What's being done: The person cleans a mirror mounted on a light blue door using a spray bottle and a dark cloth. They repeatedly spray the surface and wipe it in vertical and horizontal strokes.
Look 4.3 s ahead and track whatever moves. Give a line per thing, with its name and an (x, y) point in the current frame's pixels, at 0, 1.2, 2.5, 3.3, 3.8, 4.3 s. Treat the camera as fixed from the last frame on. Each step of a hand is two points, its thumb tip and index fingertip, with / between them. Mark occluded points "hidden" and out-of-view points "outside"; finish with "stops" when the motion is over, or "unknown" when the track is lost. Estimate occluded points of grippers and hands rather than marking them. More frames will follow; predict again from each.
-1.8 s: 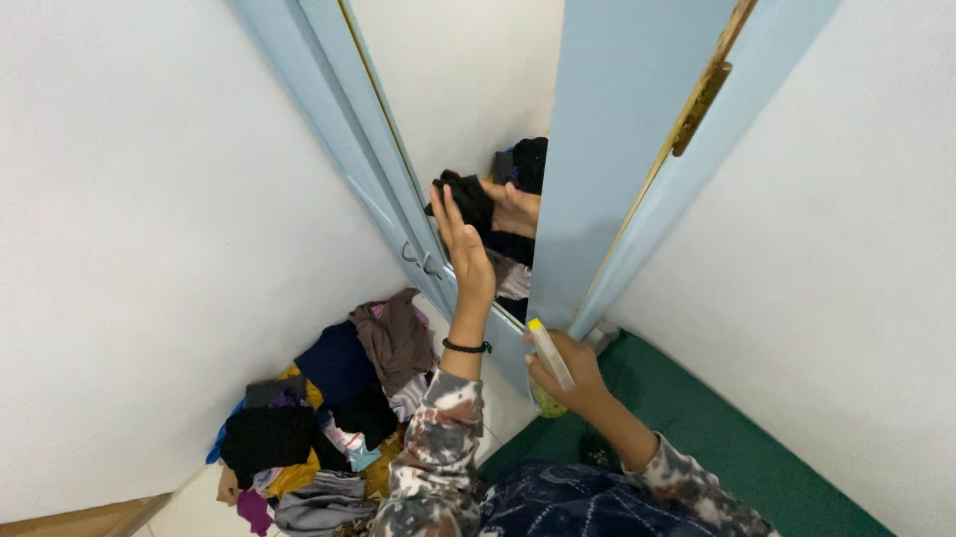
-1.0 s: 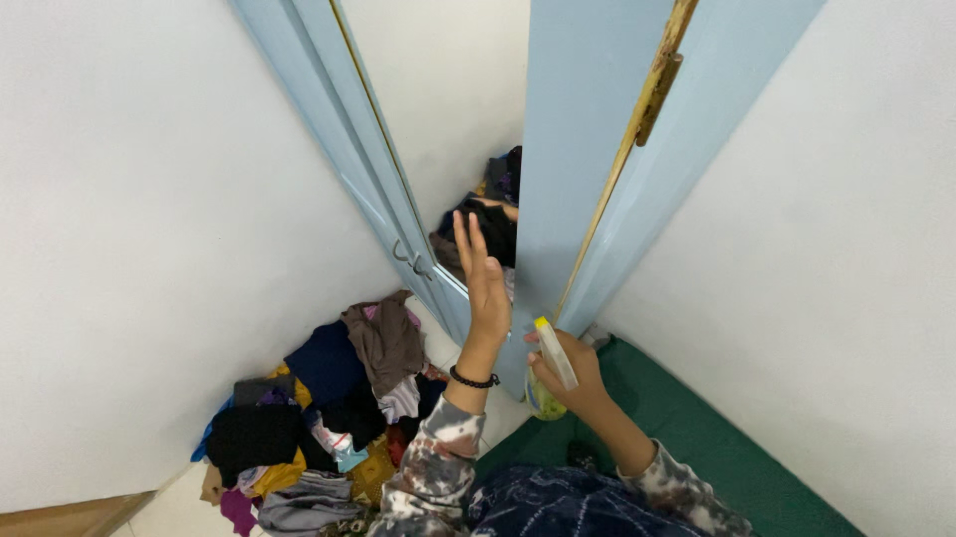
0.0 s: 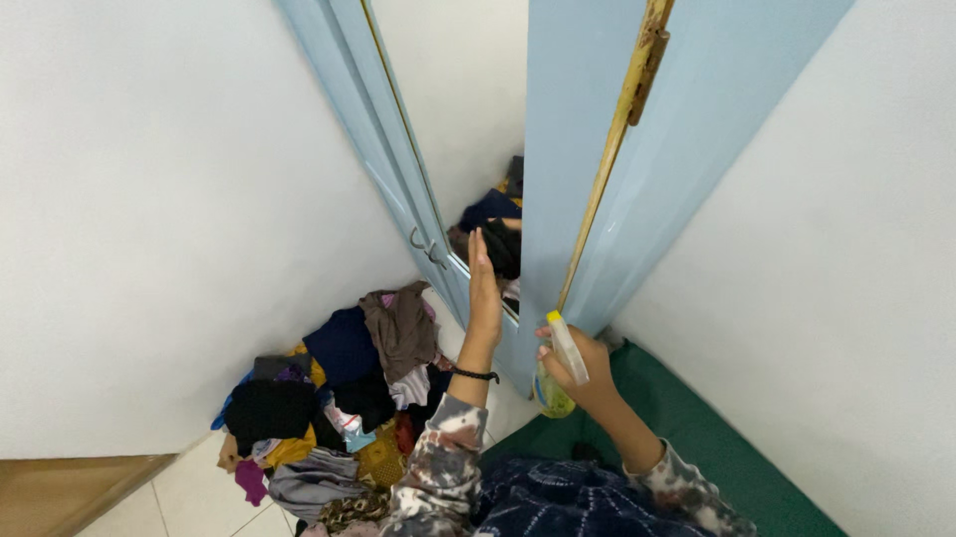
black cleaning cloth: (496, 251) (512, 280) (517, 287) (516, 318) (514, 322) (509, 286)
left hand: (481, 253)/(479, 228) (498, 277)/(498, 251) (522, 292)/(512, 267) (520, 319)/(514, 306) (515, 322)/(508, 310) (517, 293)/(502, 279)

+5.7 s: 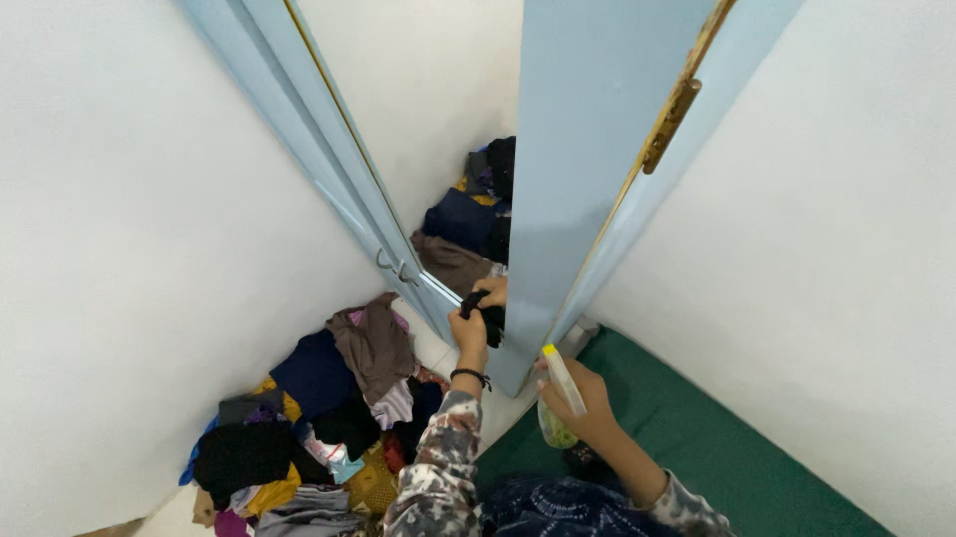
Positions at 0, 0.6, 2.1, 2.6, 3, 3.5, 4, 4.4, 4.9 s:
black cleaning cloth: (480, 312) (483, 311) (458, 283) (461, 299) (468, 277) (453, 286) (455, 286) (450, 259) (454, 289)
clear spray bottle with yellow nozzle: (560, 397) (557, 401) (549, 392) (552, 395) (546, 394) (541, 398) (540, 399) (532, 405) (541, 403)
left hand: (475, 306)/(465, 305) (483, 310)/(472, 307) (471, 285)/(452, 274) (462, 296)/(450, 285) (476, 281)/(441, 254) (452, 284)/(434, 272) (454, 284)/(435, 270) (465, 267)/(428, 237) (440, 278)/(436, 272)
right hand: (542, 383)/(543, 362) (539, 385)/(540, 369) (528, 381)/(526, 362) (531, 384)/(529, 365) (525, 385)/(522, 365) (522, 385)/(521, 368) (521, 387)/(521, 367) (512, 394)/(512, 374) (523, 389)/(523, 369)

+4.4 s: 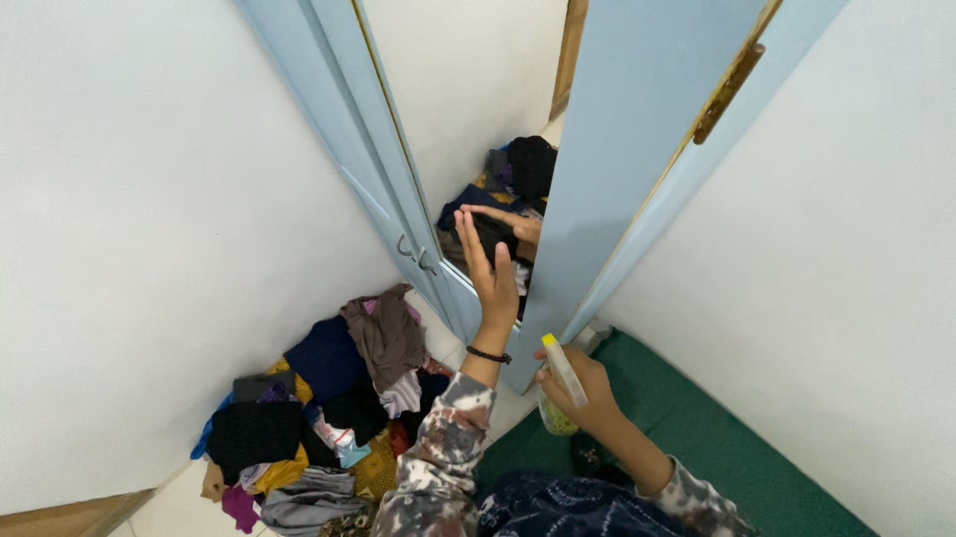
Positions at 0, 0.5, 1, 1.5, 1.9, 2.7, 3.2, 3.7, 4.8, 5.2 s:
black cleaning cloth: (487, 239) (478, 273) (476, 274) (461, 214) (467, 261) (479, 265) (470, 275) (450, 234) (452, 267) (446, 243)
clear spray bottle with yellow nozzle: (559, 385) (568, 383) (575, 379) (557, 374) (567, 376) (567, 377) (585, 381) stops
left hand: (501, 247)/(466, 216) (466, 261)/(461, 256) (456, 258)/(465, 249) (466, 210)/(439, 194) (455, 246)/(445, 242) (465, 254)/(454, 248) (452, 255)/(456, 252) (442, 225)/(437, 216) (437, 250)/(435, 253) (436, 232)/(433, 232)
right hand: (540, 373)/(541, 354) (550, 370)/(551, 350) (556, 366)/(556, 348) (541, 363)/(539, 348) (551, 366)/(551, 348) (555, 364)/(553, 347) (570, 367)/(572, 349) stops

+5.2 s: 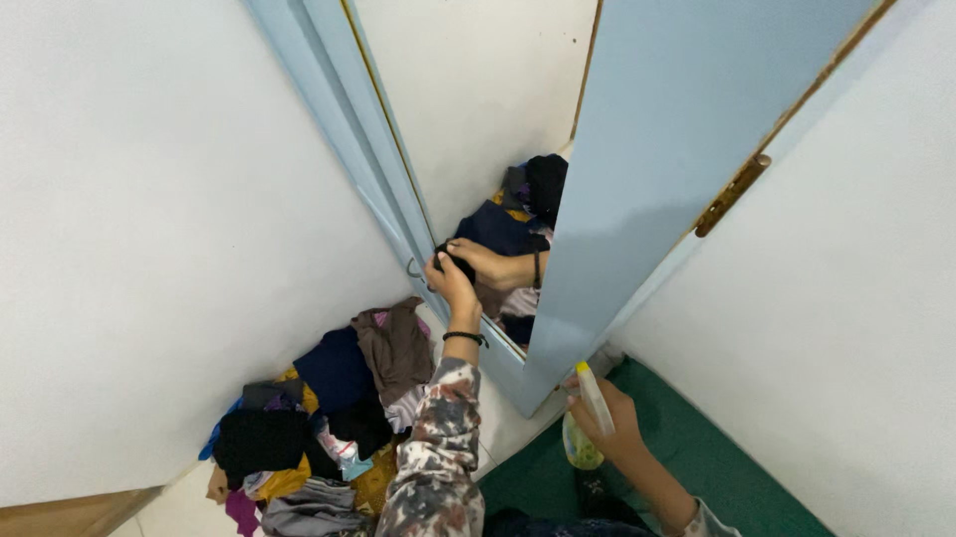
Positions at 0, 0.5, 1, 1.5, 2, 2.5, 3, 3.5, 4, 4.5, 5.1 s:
black cleaning cloth: (453, 264) (442, 221) (472, 236) (484, 276) (493, 261) (495, 278) (501, 291) (516, 262) (515, 303) (510, 300) (533, 297)
clear spray bottle with yellow nozzle: (587, 416) (585, 413) (592, 419) (577, 407) (586, 415) (588, 417) (592, 417) (595, 415) (603, 413) (611, 415) (624, 413)
left hand: (442, 254)/(439, 252) (446, 218)/(428, 208) (485, 243)/(461, 223) (485, 271)/(467, 262) (502, 259)/(479, 243) (500, 275)/(481, 261) (502, 285)/(489, 277) (523, 261)/(509, 239) (510, 296)/(507, 290) (490, 291)/(504, 278) (530, 295)/(520, 276)
right hand: (572, 399)/(572, 380) (574, 398)/(573, 378) (573, 402)/(580, 383) (559, 394)/(560, 367) (566, 397)/(564, 377) (568, 401)/(565, 382) (572, 402)/(568, 382) (579, 401)/(575, 381) (584, 398)/(581, 376) (592, 399)/(589, 379) (606, 402)/(599, 381)

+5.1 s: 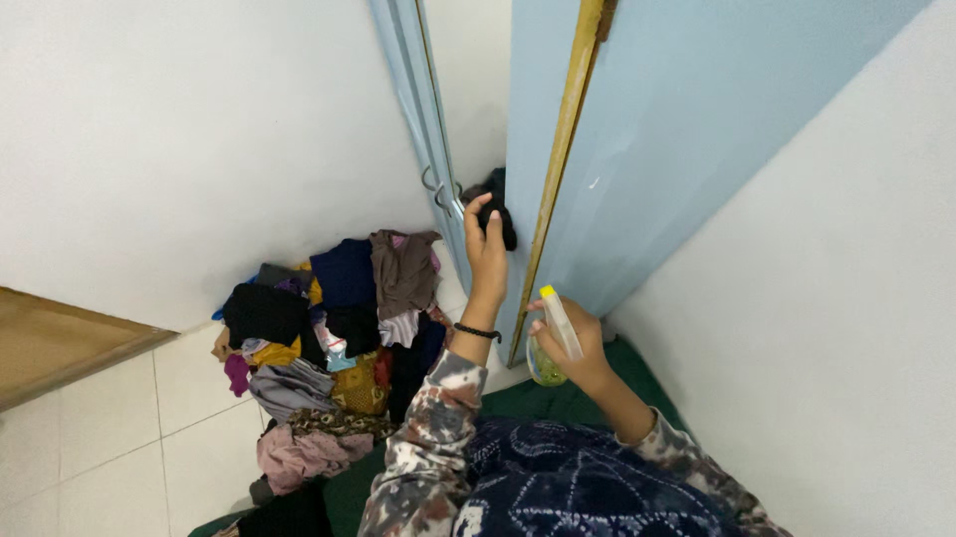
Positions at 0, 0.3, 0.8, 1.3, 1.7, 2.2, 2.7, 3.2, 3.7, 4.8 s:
black cleaning cloth: (497, 218) (496, 260) (498, 285) (504, 249) (520, 221) (515, 154) (514, 88) (522, 27) outside outside
clear spray bottle with yellow nozzle: (551, 337) (563, 346) (564, 345) (552, 343) (559, 337) (561, 324) (558, 314) (547, 296) (555, 274) (548, 290)
left hand: (494, 214)/(490, 196) (486, 249)/(486, 240) (491, 266)/(488, 267) (499, 247)/(492, 225) (531, 235)/(510, 193) (532, 180)/(507, 127) (532, 133)/(514, 69) (543, 87)/(526, 6) (552, 0)/outside outside
right hand: (538, 324)/(536, 304) (547, 334)/(545, 315) (553, 331)/(553, 312) (542, 328)/(547, 307) (551, 322)/(555, 299) (553, 303)/(555, 281) (544, 288)/(545, 265) (534, 263)/(528, 233) (543, 234)/(539, 202) (534, 258)/(533, 227)

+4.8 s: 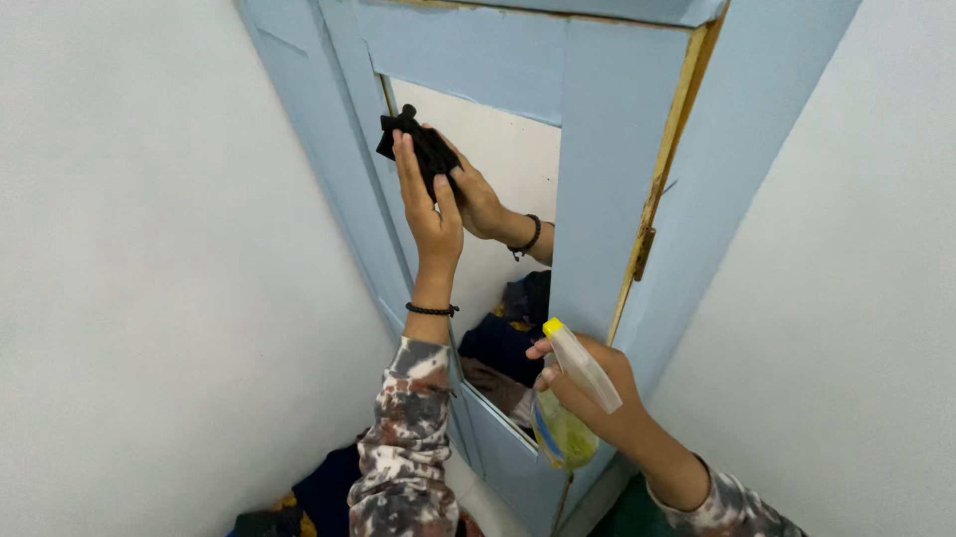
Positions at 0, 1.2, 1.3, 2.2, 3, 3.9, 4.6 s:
black cleaning cloth: (420, 149) (444, 286) (447, 298) (463, 376) (487, 403) (496, 365) (497, 318)
clear spray bottle with yellow nozzle: (571, 398) (565, 441) (564, 446) (569, 461) (574, 460) (580, 460) (584, 467)
left hand: (438, 176)/(406, 137) (460, 301)/(435, 278) (463, 313)/(437, 292) (461, 370)/(447, 362) (490, 404)/(475, 395) (502, 372)/(483, 354) (516, 336)/(486, 306)
right hand: (551, 373)/(541, 348) (547, 420)/(541, 402) (546, 426)/(540, 407) (553, 445)/(549, 424) (559, 443)/(550, 422) (563, 444)/(551, 424) (565, 449)/(555, 431)

